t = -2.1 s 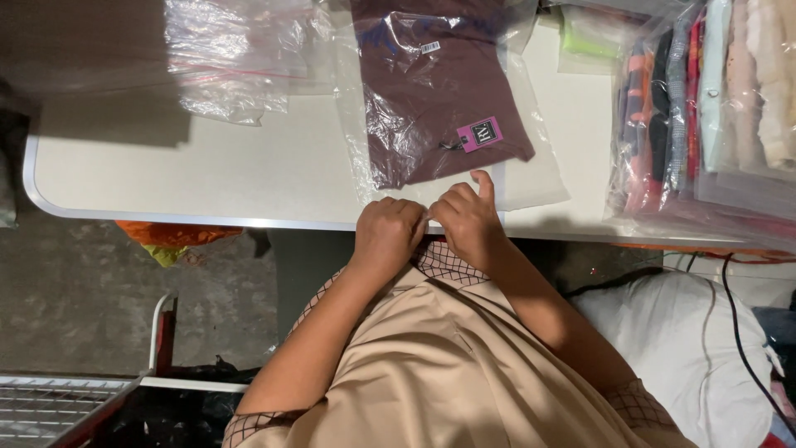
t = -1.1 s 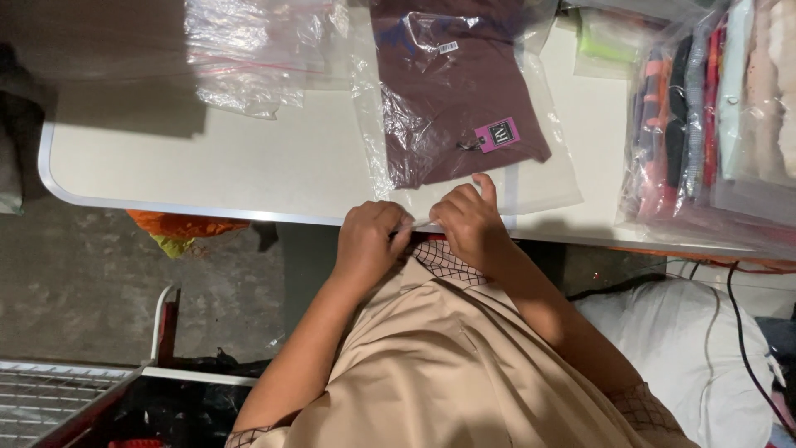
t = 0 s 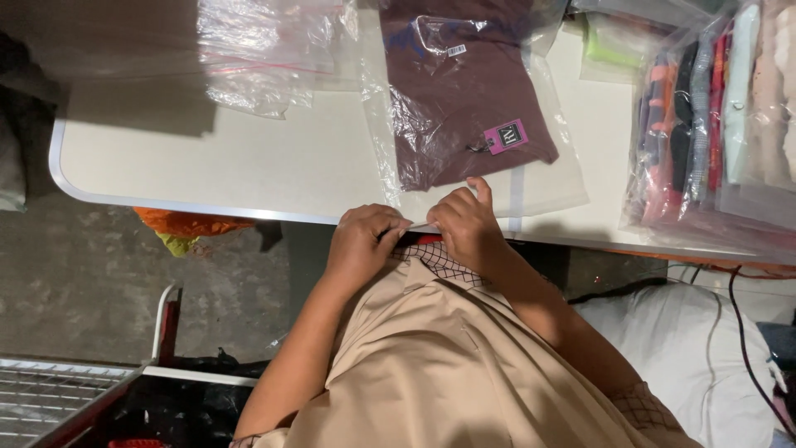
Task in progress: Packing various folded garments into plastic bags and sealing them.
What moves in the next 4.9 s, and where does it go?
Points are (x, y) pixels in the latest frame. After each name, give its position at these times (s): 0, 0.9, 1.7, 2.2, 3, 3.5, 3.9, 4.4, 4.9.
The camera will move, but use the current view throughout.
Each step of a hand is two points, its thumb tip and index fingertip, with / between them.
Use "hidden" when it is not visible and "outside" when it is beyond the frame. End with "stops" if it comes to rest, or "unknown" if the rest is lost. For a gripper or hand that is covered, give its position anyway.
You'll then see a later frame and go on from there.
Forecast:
maroon shirt in clear bag: (466, 105) (477, 98) (454, 148) (442, 151) outside outside outside stops
left hand: (402, 230)/(404, 225) (401, 232)/(391, 233) (430, 243)/(430, 242) (359, 109)/(331, 95) outside outside outside (619, 240)/(629, 234) (392, 38)/(379, 20)
right hand: (442, 220)/(433, 222) (519, 202)/(514, 200) (500, 252)/(549, 219) (523, 222)/(526, 214) outside outside outside outside (561, 5)/outside

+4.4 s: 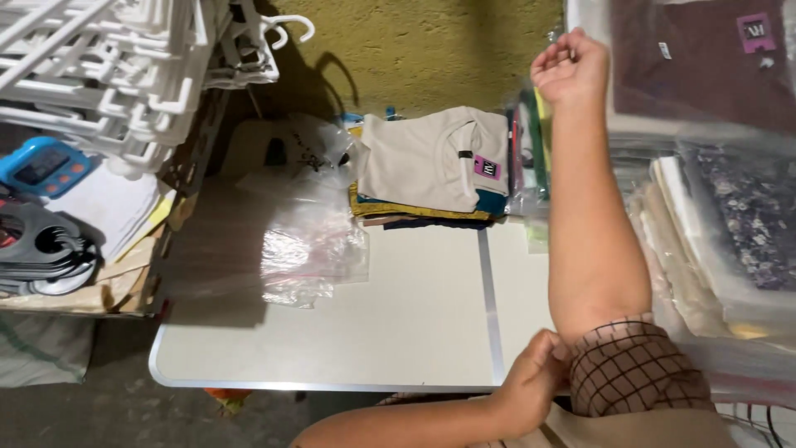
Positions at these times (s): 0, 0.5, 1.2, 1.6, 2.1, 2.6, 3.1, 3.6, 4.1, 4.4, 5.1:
beige shirt with pink tag: (429, 159) (429, 159) (447, 139) (443, 223) (445, 297) (448, 292) (450, 286) (446, 287) (442, 295) (402, 296) (355, 307)
left hand: (563, 364)/(569, 358) (389, 216)/(380, 205) (378, 170)/(373, 182) (364, 268)/(365, 285) (387, 333)/(374, 309) (462, 379)/(448, 322) (471, 361)/(453, 313) (461, 341)/(451, 310) (436, 321)/(430, 296) (313, 307)/(337, 286) (225, 325)/(245, 298)
right hand: (571, 35)/(576, 31) (513, 182)/(520, 176) (513, 164)/(515, 159) (527, 265)/(532, 242) (491, 318)/(504, 305) (471, 313)/(477, 300) (449, 306)/(471, 283) (454, 299)/(474, 288) (452, 309)/(453, 294) (319, 302)/(325, 274) (471, 293)/(487, 276)

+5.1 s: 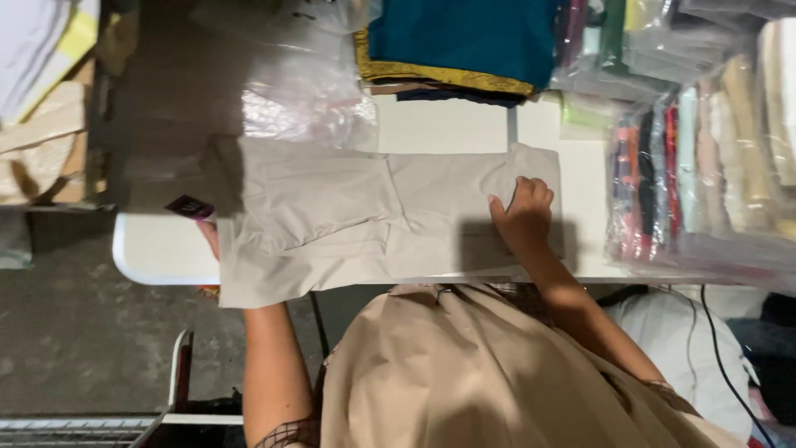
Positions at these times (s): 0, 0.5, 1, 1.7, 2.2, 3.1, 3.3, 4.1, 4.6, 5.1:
beige shirt with pink tag: (386, 221) (373, 229) (349, 226) (307, 225) (323, 222) (687, 170) (632, 155) (455, 211) (456, 211) (473, 213)
left hand: (205, 236)/(224, 201) (196, 222)/(225, 188) (105, 296)/(131, 256) (119, 276)/(142, 254) (226, 217)/(237, 217) (545, 199)/(526, 199) (490, 172)/(520, 188) (367, 209)/(350, 185) (431, 238)/(406, 197) (321, 146)/(300, 113)
right hand: (492, 199)/(513, 179) (530, 200)/(529, 191) (451, 189)/(444, 166) (402, 214)/(406, 192) (406, 237)/(420, 236) (762, 169)/(733, 109) (613, 186)/(594, 125) (494, 200)/(500, 180) (469, 197)/(481, 165) (526, 186)/(529, 164)

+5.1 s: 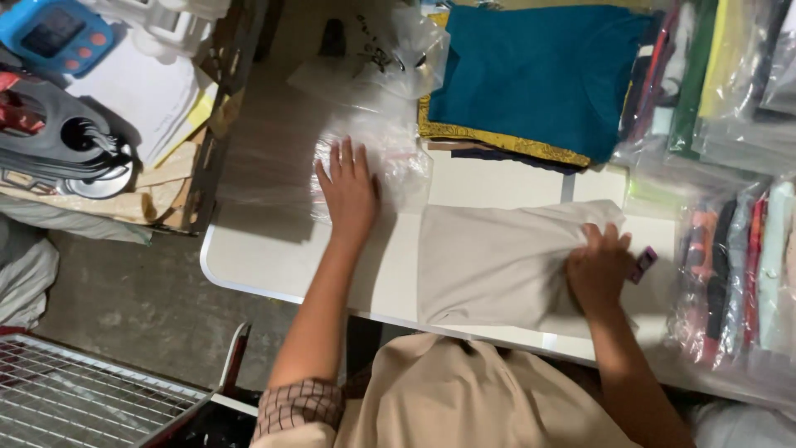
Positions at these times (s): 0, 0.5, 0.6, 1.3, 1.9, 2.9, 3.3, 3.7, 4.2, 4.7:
beige shirt with pink tag: (516, 265) (542, 253) (544, 252) (556, 249) stops
clear zip bag with barcode sticker: hidden (331, 162) (331, 162) (349, 169) (394, 177) (539, 253) (542, 250) (569, 248) (530, 250) (415, 205)
pile of empty clear plastic bags: (323, 162) (323, 162) (323, 162) (323, 162) (309, 173) (337, 132) (337, 113) (353, 129) stops
left hand: (376, 180)/(362, 149) (375, 208)/(362, 166) (371, 212)/(364, 171) (424, 190)/(426, 187) (338, 206)/(287, 201) (326, 163)/(328, 185) (349, 167)/(311, 146) (427, 213)/(398, 194) (395, 208)/(387, 210) (326, 195)/(308, 182)
right hand: (577, 247)/(584, 226) (609, 240)/(610, 221) (611, 239)/(614, 220) (471, 250)/(473, 234) (510, 176)/(498, 172) (683, 278)/(660, 269) (679, 270)/(668, 252) (720, 258)/(711, 258) (648, 295)/(639, 295) (524, 220)/(523, 235)

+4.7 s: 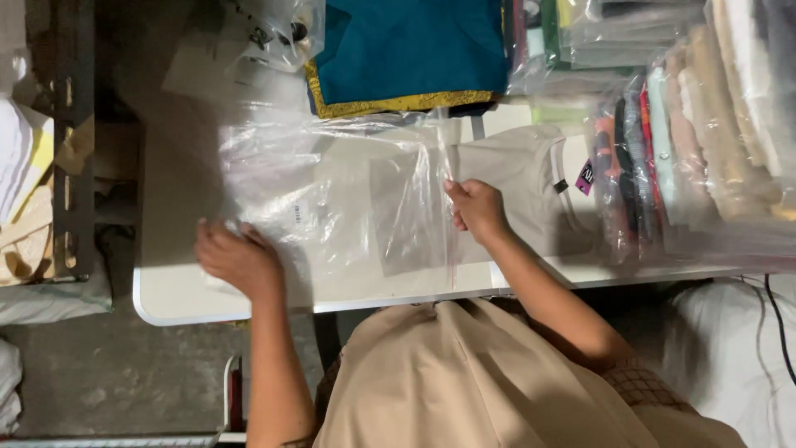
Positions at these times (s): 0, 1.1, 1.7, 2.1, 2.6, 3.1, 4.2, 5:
beige shirt with pink tag: (491, 193) (491, 193) (491, 193) (491, 193) (491, 193) (491, 193) (452, 217) (506, 235)
clear zip bag with barcode sticker: (338, 205) (326, 219) (342, 213) (327, 218) (297, 230) (286, 224) (311, 229) (318, 233)
left hand: (245, 225)/(220, 219) (426, 247)/(411, 218) (328, 223)/(329, 218) (349, 242)/(346, 238) (266, 246)/(266, 245) (259, 240)/(258, 240) (341, 227)/(338, 211) (330, 224)/(329, 225)
right hand: (449, 184)/(455, 198) (416, 231)/(418, 236) (449, 225)/(455, 232) (425, 198)/(423, 155) (420, 205)/(416, 197) (383, 223)/(392, 193) (394, 247)/(367, 220) (528, 250)/(516, 217)

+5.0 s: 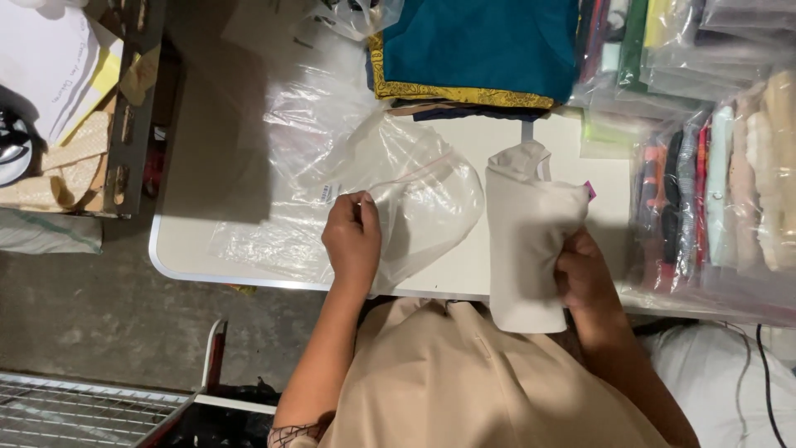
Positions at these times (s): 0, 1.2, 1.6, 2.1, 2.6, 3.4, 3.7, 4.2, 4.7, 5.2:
beige shirt with pink tag: (532, 243) (438, 213) (447, 224) (467, 242) (461, 228) (446, 221) (465, 236) (444, 224) (453, 214) (451, 208)
clear zip bag with barcode sticker: (354, 205) (344, 214) (395, 193) (433, 201) (438, 201) (440, 210) (472, 226) (460, 221) stops
left hand: (368, 199)/(366, 199) (410, 288)/(413, 269) (420, 307)/(423, 290) (437, 316)/(438, 299) (454, 322)/(458, 311) (413, 328)/(418, 309) (417, 326)/(419, 307) (413, 331)/(414, 296) (412, 335)/(419, 302) (416, 336)/(421, 304)
right hand: (551, 261)/(546, 227) (373, 184)/(363, 165) (444, 210)/(472, 161) (408, 218)/(434, 183) (387, 191)/(402, 157) (445, 206)/(448, 180) (484, 236)/(510, 202) (475, 164)/(488, 159) (487, 179)/(511, 154) (503, 172)/(507, 139)

